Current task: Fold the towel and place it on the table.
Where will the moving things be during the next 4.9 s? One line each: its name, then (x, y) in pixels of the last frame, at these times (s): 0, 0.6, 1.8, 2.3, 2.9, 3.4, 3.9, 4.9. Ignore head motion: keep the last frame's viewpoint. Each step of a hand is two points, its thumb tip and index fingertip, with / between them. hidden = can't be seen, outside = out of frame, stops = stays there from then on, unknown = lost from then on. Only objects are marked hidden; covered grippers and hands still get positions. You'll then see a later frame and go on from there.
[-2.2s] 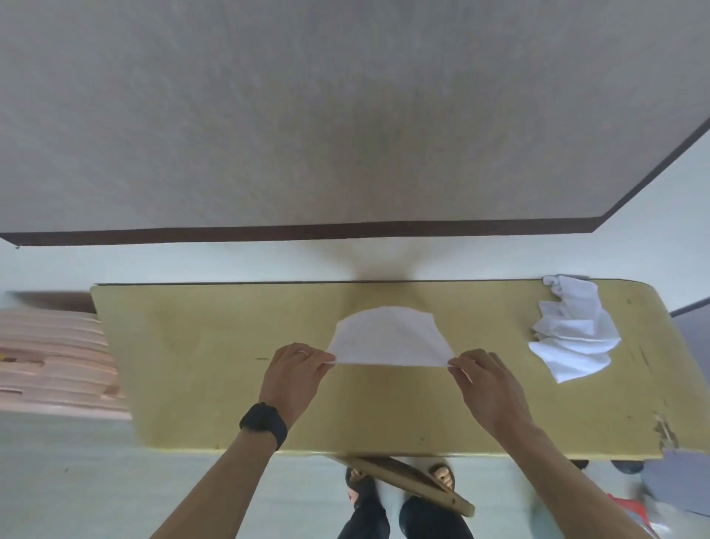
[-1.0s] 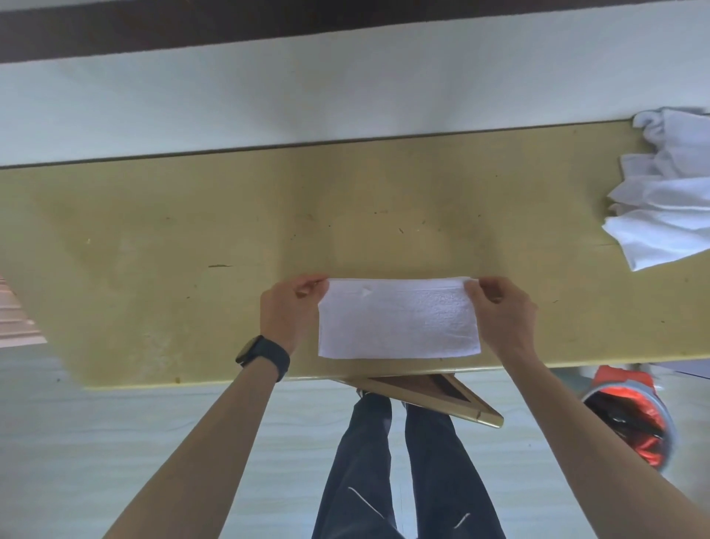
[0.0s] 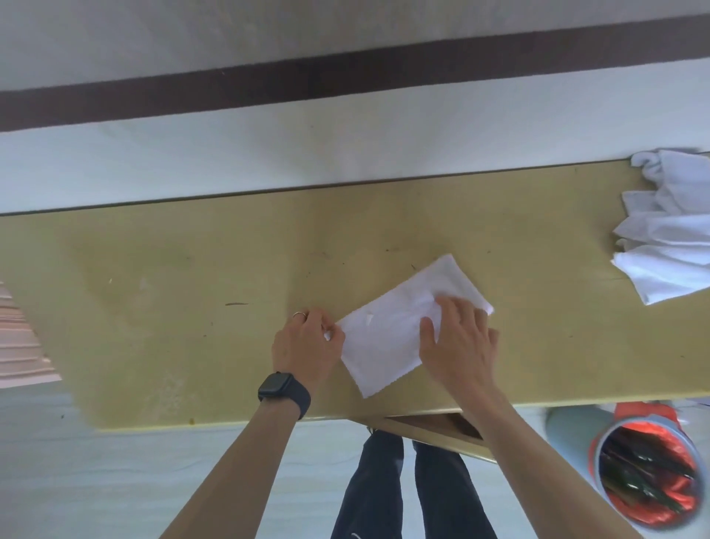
small white towel: (406, 322) (395, 297) (402, 338) (397, 310) (393, 306) (396, 306) (393, 248) hidden
left hand: (333, 326)/(329, 327) (365, 382)/(370, 356) (371, 395)/(374, 390) (374, 279)/(372, 277) (364, 277)/(364, 273) (368, 283)/(349, 289) (362, 247)/(358, 239) unknown
right hand: (429, 320)/(441, 297) (419, 406)/(422, 369) (444, 400)/(440, 392) (435, 276)/(430, 286) (425, 265)/(433, 277) (405, 285)/(427, 281) (434, 238)/(435, 229) unknown

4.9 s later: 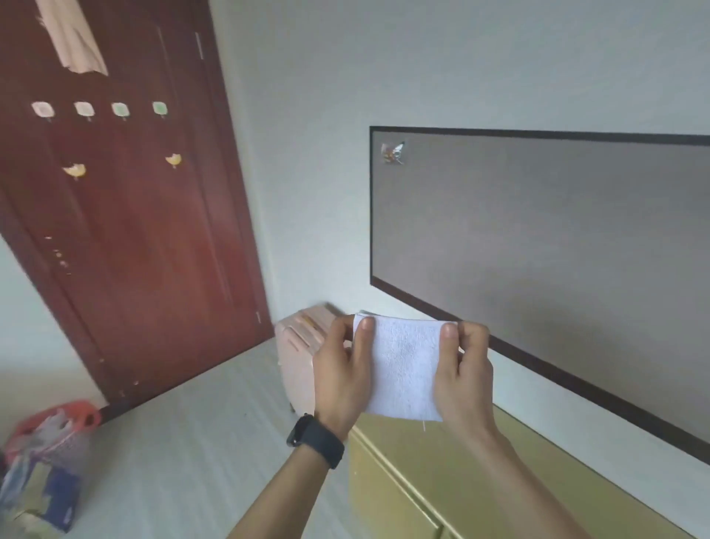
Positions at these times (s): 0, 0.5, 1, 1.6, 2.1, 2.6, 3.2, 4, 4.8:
small white towel: (404, 368) outside hidden hidden hidden outside outside outside outside
left hand: (365, 319)/(371, 333) outside unknown
right hand: (448, 328)/(446, 340) outside outside unknown

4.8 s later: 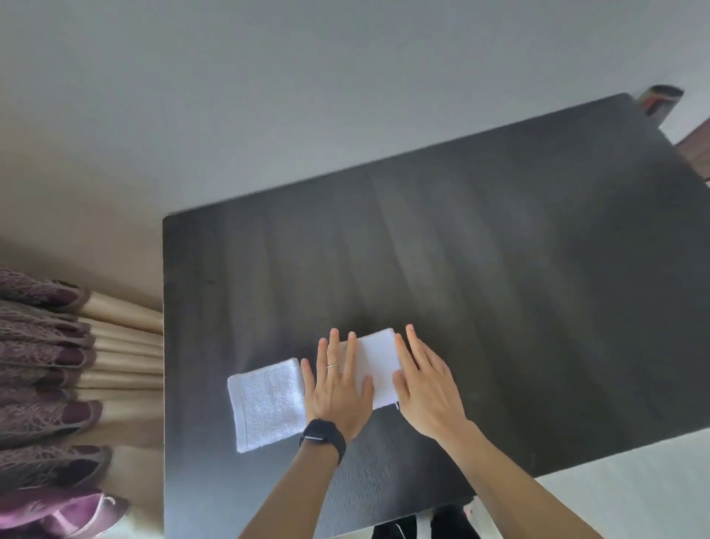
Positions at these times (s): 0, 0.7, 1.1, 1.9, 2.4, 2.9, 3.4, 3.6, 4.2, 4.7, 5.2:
left hand: (367, 375)/(348, 336) outside unknown
right hand: (401, 369)/(402, 335) outside unknown

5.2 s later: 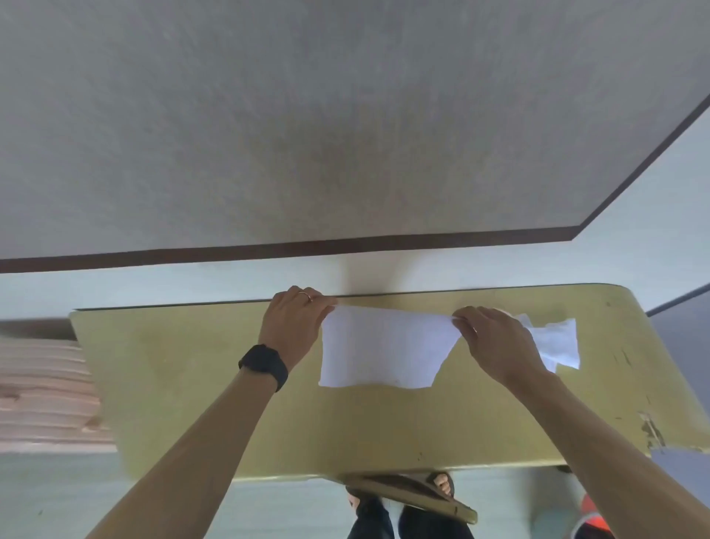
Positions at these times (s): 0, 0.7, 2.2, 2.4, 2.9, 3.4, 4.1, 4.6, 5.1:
small white towel: (385, 347) (379, 370) (380, 394) (374, 393) (365, 352) (374, 396) (372, 390) (375, 382) (375, 380)
left hand: (325, 307)/(329, 305) (326, 415)/(326, 420) (333, 369)/(331, 369) (327, 374)/(324, 374) (340, 403)/(334, 401) (357, 469)/(359, 451) (350, 395)/(355, 389) (353, 352)/(354, 357) (356, 349)/(359, 351)
right hand: (460, 319)/(458, 319) (445, 418)/(444, 417) (433, 372)/(441, 361) (400, 388)/(406, 380) (381, 378)/(377, 362) (404, 469)/(395, 448) (394, 400)/(391, 394) (400, 361)/(397, 357) (400, 356)/(399, 358)

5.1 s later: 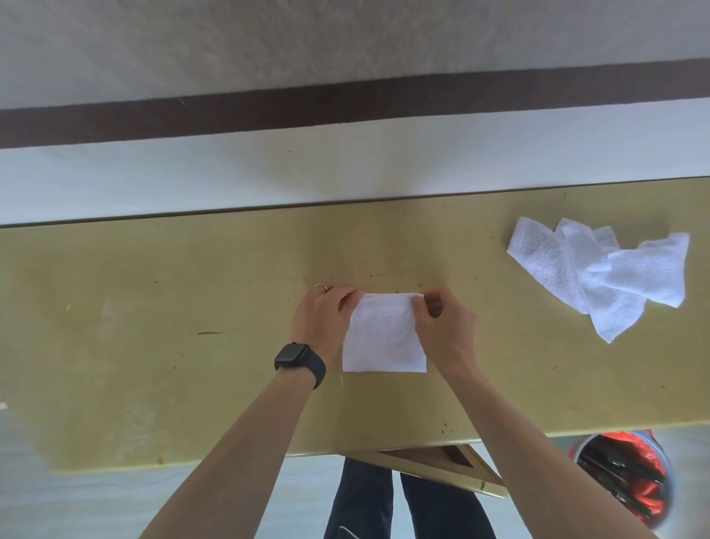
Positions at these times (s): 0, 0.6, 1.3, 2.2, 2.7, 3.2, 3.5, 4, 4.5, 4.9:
small white towel: (385, 332) (380, 333) (382, 332) (417, 297) hidden hidden hidden hidden hidden hidden
left hand: (356, 289)/(359, 289) (334, 304)/(343, 303) (351, 298)/(326, 299) (319, 280)/(318, 247) unknown
right hand: (422, 297)/(420, 300) (415, 303)/(409, 299) (411, 305)/(430, 299) (551, 265)/(534, 260) unknown

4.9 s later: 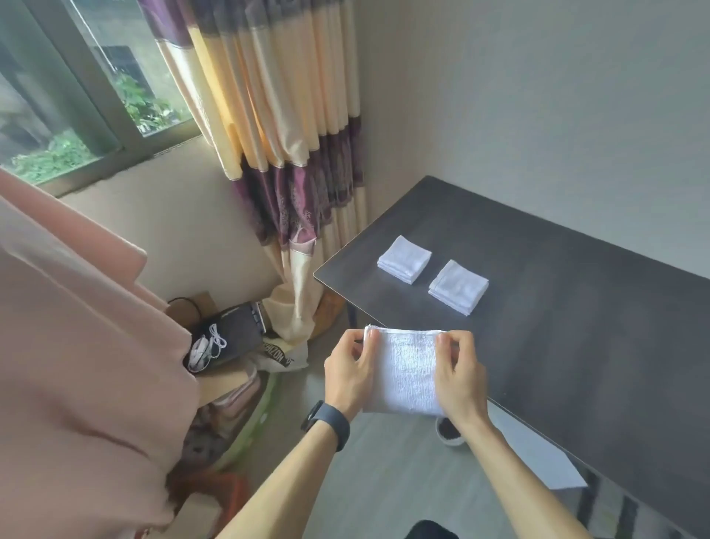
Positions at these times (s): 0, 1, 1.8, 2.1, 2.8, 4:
small white towel: (405, 371) (405, 253) (404, 252) (402, 254) (402, 254) hidden
left hand: (373, 328)/(376, 345) (399, 230)/(396, 239) (402, 236)/(397, 232) (402, 248)/(405, 234) (419, 260)/(434, 239) unknown
right hand: (443, 336)/(442, 349) (432, 243)/(429, 251) (424, 245)/(427, 254) (414, 250)/(425, 248) (452, 265)/(463, 265) unknown

